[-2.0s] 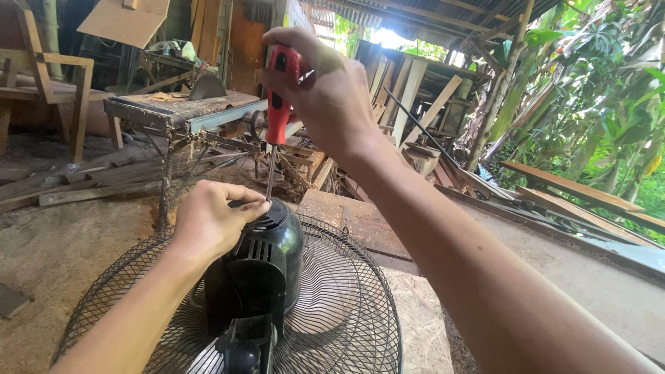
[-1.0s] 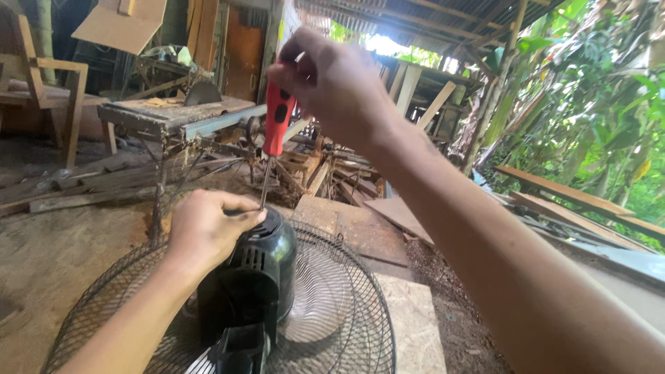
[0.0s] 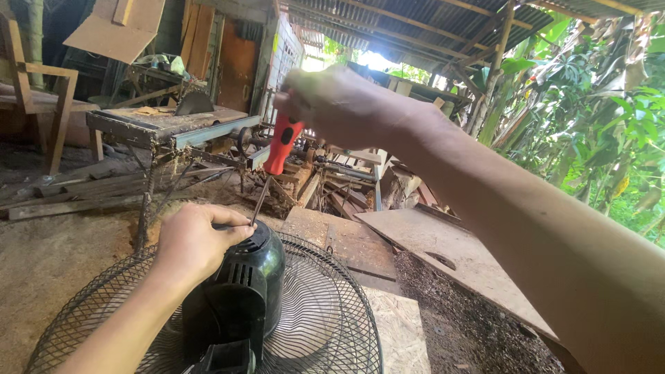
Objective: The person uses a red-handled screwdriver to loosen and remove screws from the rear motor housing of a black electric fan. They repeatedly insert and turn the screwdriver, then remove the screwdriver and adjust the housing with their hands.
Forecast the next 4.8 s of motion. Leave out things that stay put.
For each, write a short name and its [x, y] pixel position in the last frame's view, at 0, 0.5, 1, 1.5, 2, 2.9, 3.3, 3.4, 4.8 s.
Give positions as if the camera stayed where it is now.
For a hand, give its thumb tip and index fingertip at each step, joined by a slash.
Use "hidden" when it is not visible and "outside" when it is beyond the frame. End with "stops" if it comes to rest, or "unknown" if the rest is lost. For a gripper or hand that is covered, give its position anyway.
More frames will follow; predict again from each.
right hand: [268, 100]/[282, 106] [266, 96]/[269, 98] [281, 100]/[310, 117] [271, 98]/[280, 97] [276, 115]/[302, 131] [270, 104]/[281, 99] [280, 104]/[296, 102] [285, 106]/[306, 109] [289, 108]/[290, 89]

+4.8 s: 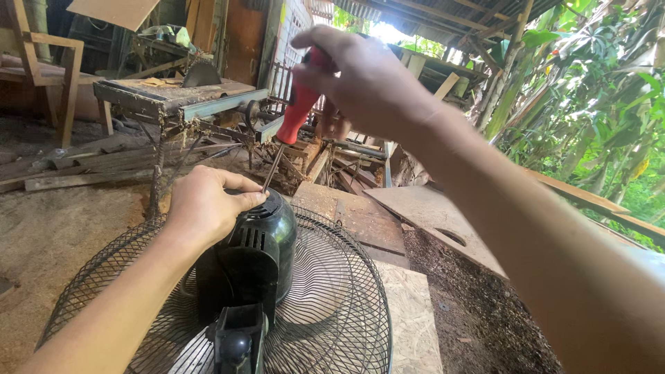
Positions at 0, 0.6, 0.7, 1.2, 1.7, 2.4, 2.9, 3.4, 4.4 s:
right hand: [295, 71]/[295, 51] [289, 54]/[299, 53] [290, 56]/[290, 38] [308, 76]/[324, 97] [298, 49]/[297, 44] [300, 69]/[317, 72] [286, 51]/[288, 49] [307, 65]/[309, 63] [276, 66]/[281, 37]

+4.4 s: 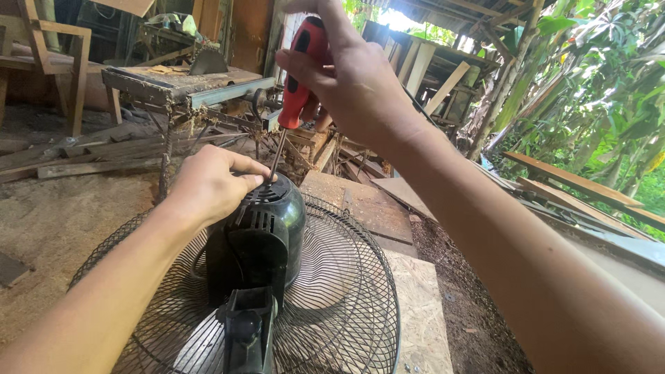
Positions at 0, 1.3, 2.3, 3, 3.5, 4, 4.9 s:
red-handled screwdriver: [292, 107] [302, 117] [299, 110] [367, 102] [391, 210] [397, 247] [437, 360]
right hand: [284, 54]/[289, 24] [310, 51]/[311, 50] [302, 50]/[317, 54] [402, 40]/[399, 66] [411, 168]/[412, 189] [418, 215]/[406, 230] [435, 315]/[437, 331]

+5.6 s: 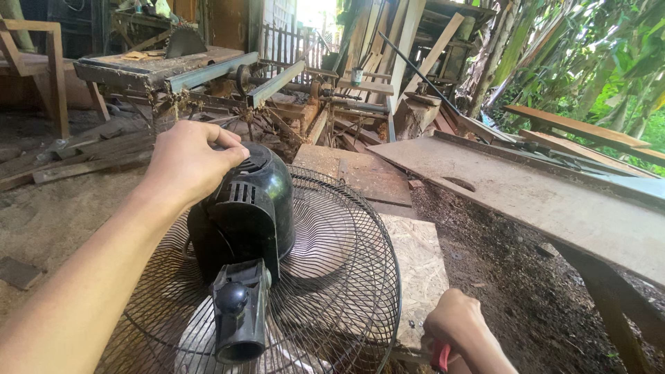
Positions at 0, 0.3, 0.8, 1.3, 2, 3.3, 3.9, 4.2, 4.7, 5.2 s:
red-handled screwdriver: [441, 357] [418, 276] [341, 197] [318, 180] [309, 148] [240, 68] [231, 67] [233, 68] [233, 74] [244, 79]
small metal screw: hidden hidden [286, 133] hidden hidden [234, 163] [232, 166] [234, 166] [234, 167] [236, 173]
left hand: [245, 154]/[236, 148] [246, 153]/[238, 149] [276, 136]/[287, 117] [234, 114]/[245, 112] [231, 161]/[228, 154] [228, 168]/[230, 162] [227, 166]/[230, 163] [227, 167]/[227, 163] [233, 175]/[226, 166] [233, 180]/[229, 169]
right hand: [435, 323]/[446, 327] [407, 236]/[409, 235] [292, 133]/[294, 132] [279, 106]/[283, 125] [307, 89]/[301, 80] outside outside/[219, 11] outside outside [242, 7]/outside

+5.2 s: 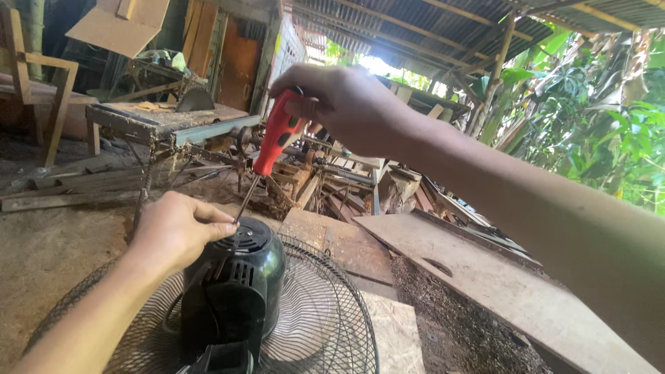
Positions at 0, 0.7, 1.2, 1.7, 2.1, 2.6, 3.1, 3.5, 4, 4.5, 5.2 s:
red-handled screwdriver: [269, 155] [281, 162] [285, 166] [290, 165] [280, 166] [286, 162] [272, 162] [285, 147] [288, 155] [294, 154] [290, 166]
left hand: [232, 232]/[230, 220] [244, 236]/[239, 227] [243, 241]/[236, 230] [237, 231]/[241, 223] [243, 237]/[239, 226] [248, 237]/[239, 229] [248, 227]/[241, 219] [242, 229]/[237, 221] [241, 226]/[239, 218] stops
right hand: [281, 104]/[271, 92] [297, 127]/[280, 122] [296, 131]/[325, 138] [292, 162]/[304, 136] [269, 137]/[306, 142] [265, 145]/[272, 148] [274, 150]/[296, 151] [289, 135]/[306, 114] [294, 141]/[303, 128] [301, 146]/[302, 131] [304, 165]/[298, 157]

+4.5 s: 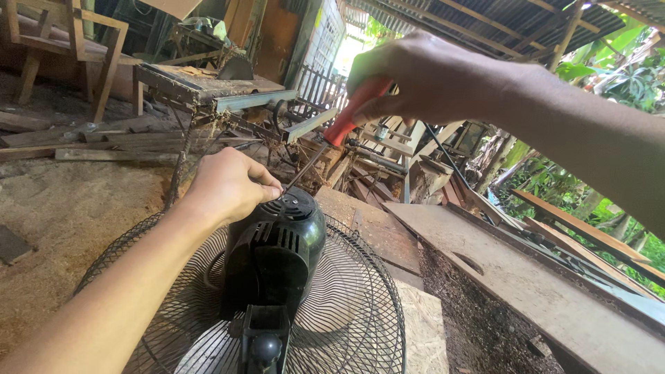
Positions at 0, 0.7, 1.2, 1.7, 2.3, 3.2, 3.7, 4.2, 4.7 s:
red-handled screwdriver: [343, 126] [338, 138] [349, 134] [350, 129] [350, 128] [345, 126] [330, 119] [317, 113] [317, 110]
right hand: [352, 118]/[353, 102] [354, 137]/[346, 129] [365, 133]/[350, 119] [365, 134]/[345, 123] [365, 132]/[349, 119] [360, 131]/[349, 115] [341, 92]/[372, 57] [329, 58]/[341, 57] [336, 29]/[309, 1]

